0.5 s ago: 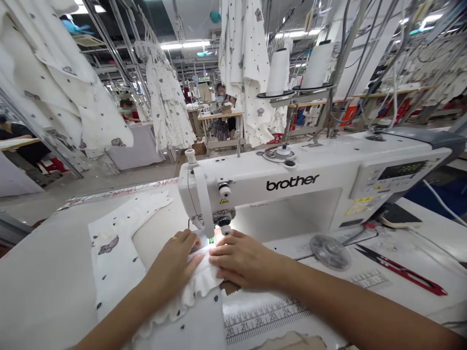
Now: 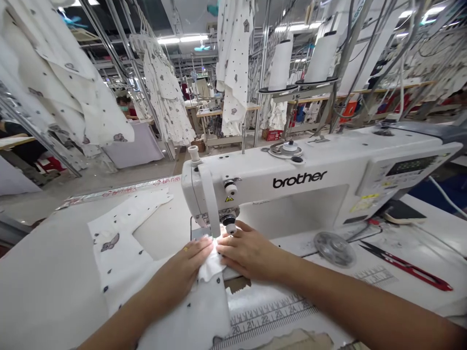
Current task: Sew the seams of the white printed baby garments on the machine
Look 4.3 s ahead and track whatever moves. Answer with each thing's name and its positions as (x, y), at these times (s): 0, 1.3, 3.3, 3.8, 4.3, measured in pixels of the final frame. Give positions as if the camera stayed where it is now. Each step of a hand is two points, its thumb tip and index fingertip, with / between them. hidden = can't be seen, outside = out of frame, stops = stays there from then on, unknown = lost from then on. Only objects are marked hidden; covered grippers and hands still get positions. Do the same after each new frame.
small white printed bodice piece: (142, 272) (149, 265) (180, 308) (172, 305) (179, 315)
right hand: (220, 260)/(220, 256) (224, 260)/(224, 252) (216, 322)/(214, 296) (219, 280)/(218, 263) (221, 277)/(219, 268)

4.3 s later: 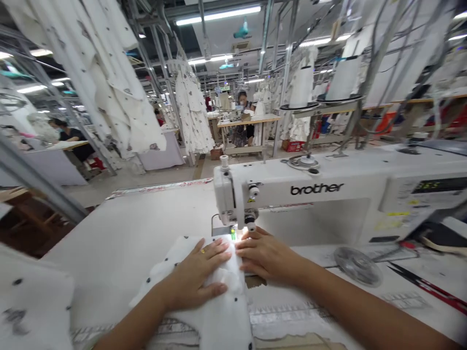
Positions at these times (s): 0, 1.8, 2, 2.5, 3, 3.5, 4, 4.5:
small white printed bodice piece: (201, 297) (171, 304) outside (224, 276) hidden hidden hidden hidden
large white printed gathered garment panel: (33, 297) hidden outside (72, 306) (149, 297) (163, 278) (181, 270) (182, 265)
left hand: (226, 289)/(235, 256) (86, 214)/(90, 195) (160, 239)/(164, 223) (193, 267)/(197, 271) (185, 219)/(181, 217) (211, 238)/(214, 231) (226, 232)/(219, 238) (226, 239)/(219, 247)

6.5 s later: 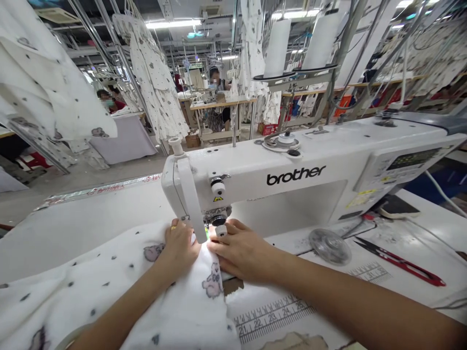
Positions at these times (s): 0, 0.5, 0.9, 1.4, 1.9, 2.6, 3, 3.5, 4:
large white printed gathered garment panel: (117, 287) (113, 282) (106, 294) (111, 284) (106, 282) (114, 281) (111, 280) (117, 282) (118, 280)
left hand: (191, 240)/(193, 245) (204, 263)/(205, 246) (183, 278)/(186, 287) (189, 295)/(207, 293) (198, 261)/(208, 261) (176, 250)/(182, 253) (191, 263)/(194, 255) (196, 262)/(194, 265) (195, 279)/(211, 273)
right hand: (215, 263)/(214, 254) (219, 263)/(216, 245) (225, 324)/(229, 304) (219, 331)/(228, 329) (220, 288)/(219, 287) (216, 301)/(220, 295) (214, 280)/(208, 273) (222, 285)/(220, 282) (222, 282)/(221, 279)

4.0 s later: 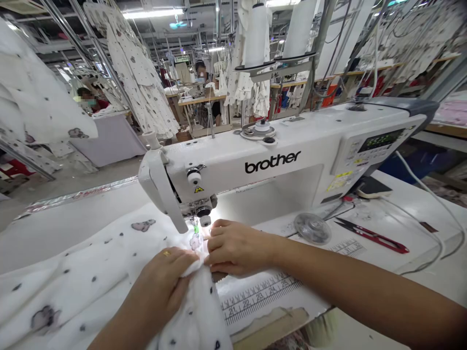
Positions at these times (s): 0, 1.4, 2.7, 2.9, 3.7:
large white printed gathered garment panel: (106, 277) (96, 295) (101, 283) (104, 275) (89, 309)
left hand: (186, 269)/(201, 262) (176, 260)/(193, 250) (179, 249)/(198, 245) (178, 248)/(195, 243) (186, 303)/(185, 265)
right hand: (212, 270)/(211, 267) (201, 259)/(202, 259) (207, 254)/(203, 243) (206, 254)/(203, 239) outside

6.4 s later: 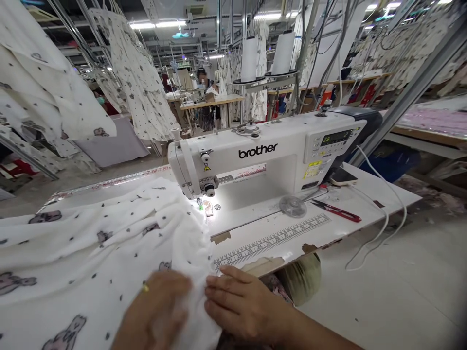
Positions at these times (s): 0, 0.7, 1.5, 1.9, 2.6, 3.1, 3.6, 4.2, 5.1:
small white printed bodice piece: hidden hidden hidden hidden hidden hidden hidden (225, 254) (210, 253)
large white printed gathered garment panel: (106, 262) (122, 244) (138, 223) (134, 227) (140, 226) (135, 226) stops
right hand: (214, 312)/(210, 307) (234, 296)/(222, 300) (225, 268)/(220, 269) (226, 273)/(219, 267) (221, 265)/(227, 266) (213, 239)/(219, 245) (211, 231)/(216, 238) (209, 221)/(212, 227) (207, 220)/(209, 223)

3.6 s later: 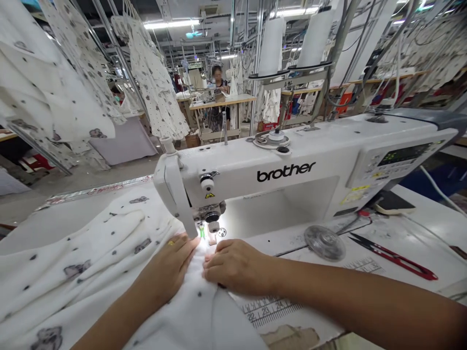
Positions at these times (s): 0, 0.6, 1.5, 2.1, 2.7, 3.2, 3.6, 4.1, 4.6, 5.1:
small white printed bodice piece: hidden (228, 308) (206, 310) (210, 316) (212, 319) (210, 322) (212, 321) (209, 320) (200, 301) (195, 291)
large white printed gathered garment panel: (109, 272) (110, 266) (103, 275) (107, 271) (118, 266) (117, 270) (118, 268) (105, 274) (101, 262) (105, 258)
left hand: (192, 253)/(203, 243) (190, 234)/(191, 238) (180, 251)/(175, 267) (202, 260)/(190, 258) (193, 274)/(208, 262) (195, 260)/(200, 258) (191, 269)/(209, 264) (182, 274)/(210, 263) (178, 259)/(206, 249) (183, 249)/(204, 243)
right hand: (211, 272)/(217, 283) (209, 254)/(212, 262) (206, 254)/(209, 257) (222, 270)/(215, 277) (222, 275)/(228, 276) (221, 276)/(228, 278) (220, 278)/(227, 277) (212, 269)/(209, 260) (210, 257)/(211, 247) (212, 261)/(213, 250)

